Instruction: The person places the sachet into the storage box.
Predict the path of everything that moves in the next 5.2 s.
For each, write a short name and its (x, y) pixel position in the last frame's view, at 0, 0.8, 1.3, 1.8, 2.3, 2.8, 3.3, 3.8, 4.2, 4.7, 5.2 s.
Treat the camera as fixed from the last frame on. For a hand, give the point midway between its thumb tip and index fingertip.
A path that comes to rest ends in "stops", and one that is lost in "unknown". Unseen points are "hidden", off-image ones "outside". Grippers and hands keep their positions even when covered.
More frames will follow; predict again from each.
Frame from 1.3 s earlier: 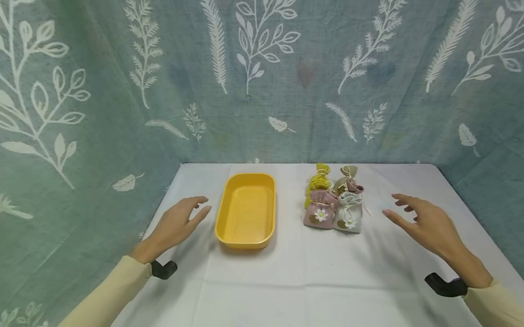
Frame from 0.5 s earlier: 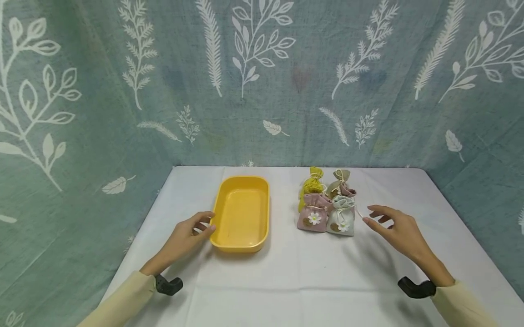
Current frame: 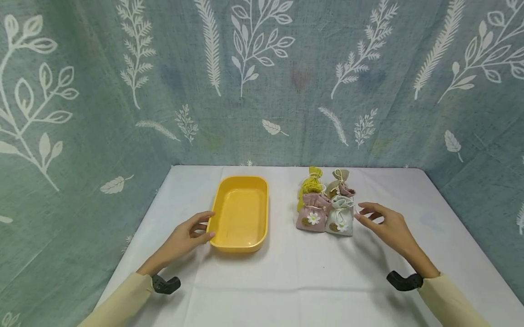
pale blue-gray sachet with white flower: (340, 217) (340, 218) (341, 220) (341, 221) (341, 218) (336, 209) (317, 205) (294, 198) (281, 196) (263, 192) (247, 187)
right hand: (347, 210) (334, 214) (336, 221) (334, 221) (334, 213) (327, 207) (310, 201) (289, 197) (280, 197) (256, 192) (241, 188)

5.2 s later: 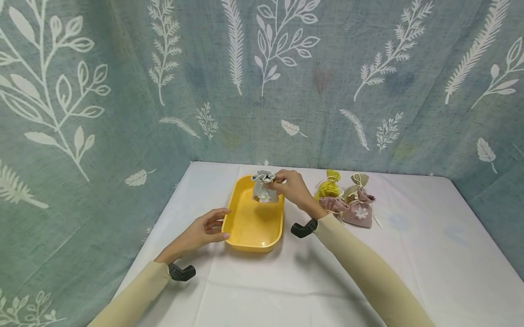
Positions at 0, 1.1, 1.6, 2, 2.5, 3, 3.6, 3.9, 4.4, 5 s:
pale blue-gray sachet with white flower: (264, 187) (252, 185) stops
pink sachet with white flower: (332, 207) (332, 207) (332, 207) (332, 207) (332, 207) (332, 207) (327, 220) (326, 220) (326, 221) (320, 211)
right hand: (258, 188) (244, 180) (262, 177) (286, 180) (314, 191) (333, 202) (327, 214) (325, 219) (324, 218) (320, 207)

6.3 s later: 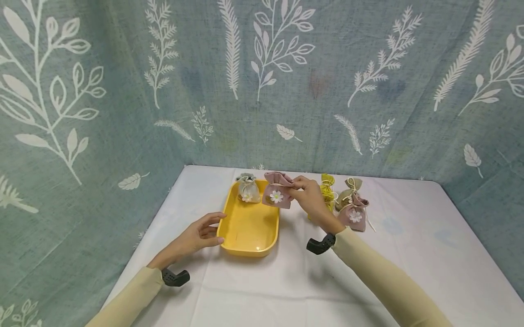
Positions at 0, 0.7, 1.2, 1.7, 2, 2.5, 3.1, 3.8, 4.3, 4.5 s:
right hand: (274, 189) (260, 178) (260, 186) (267, 192) (282, 190) (309, 192) (341, 196) (354, 203) (347, 209) (346, 211)

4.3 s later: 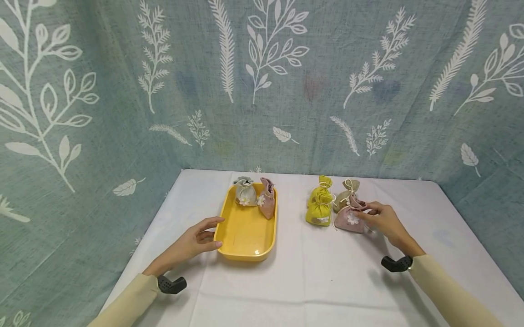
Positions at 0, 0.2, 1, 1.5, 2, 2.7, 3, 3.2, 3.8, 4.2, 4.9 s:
pink sachet with white flower: (351, 216) (351, 217) (354, 218) (351, 217) (342, 217) (325, 213) (318, 211) (314, 209) (296, 205) (281, 204) (259, 206)
right hand: (344, 211) (344, 213) (347, 213) (345, 213) (335, 213) (317, 208) (310, 207) (305, 205) (287, 203) (274, 201) (252, 204)

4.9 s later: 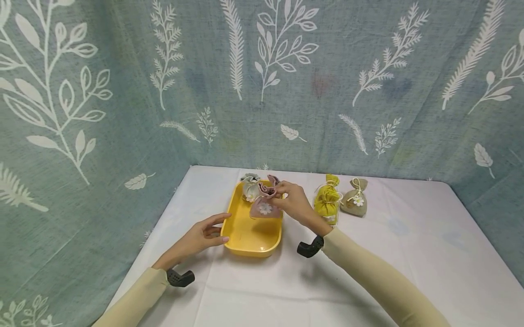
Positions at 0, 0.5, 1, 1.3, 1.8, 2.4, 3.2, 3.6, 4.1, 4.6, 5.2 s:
pink sachet with white flower: (265, 203) (253, 203) (248, 204) stops
right hand: (258, 201) (247, 204) (244, 193) (252, 192) (286, 191) (316, 201) (325, 207) stops

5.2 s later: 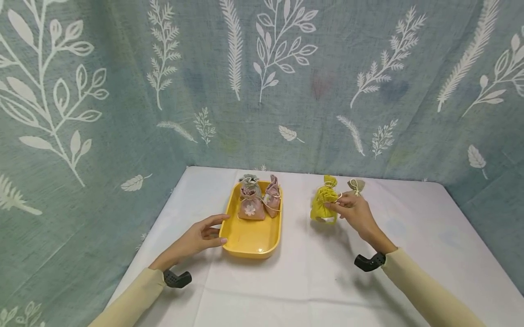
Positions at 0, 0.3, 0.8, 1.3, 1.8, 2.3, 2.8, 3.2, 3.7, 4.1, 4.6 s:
yellow drawstring sachet: (323, 204) (322, 204) (311, 205) (298, 206) (283, 206) (266, 208) (248, 216) (239, 221) stops
right hand: (319, 208) (318, 206) (304, 206) (295, 207) (278, 206) (259, 208) (245, 217) (237, 219) (250, 212) (279, 207) (313, 203)

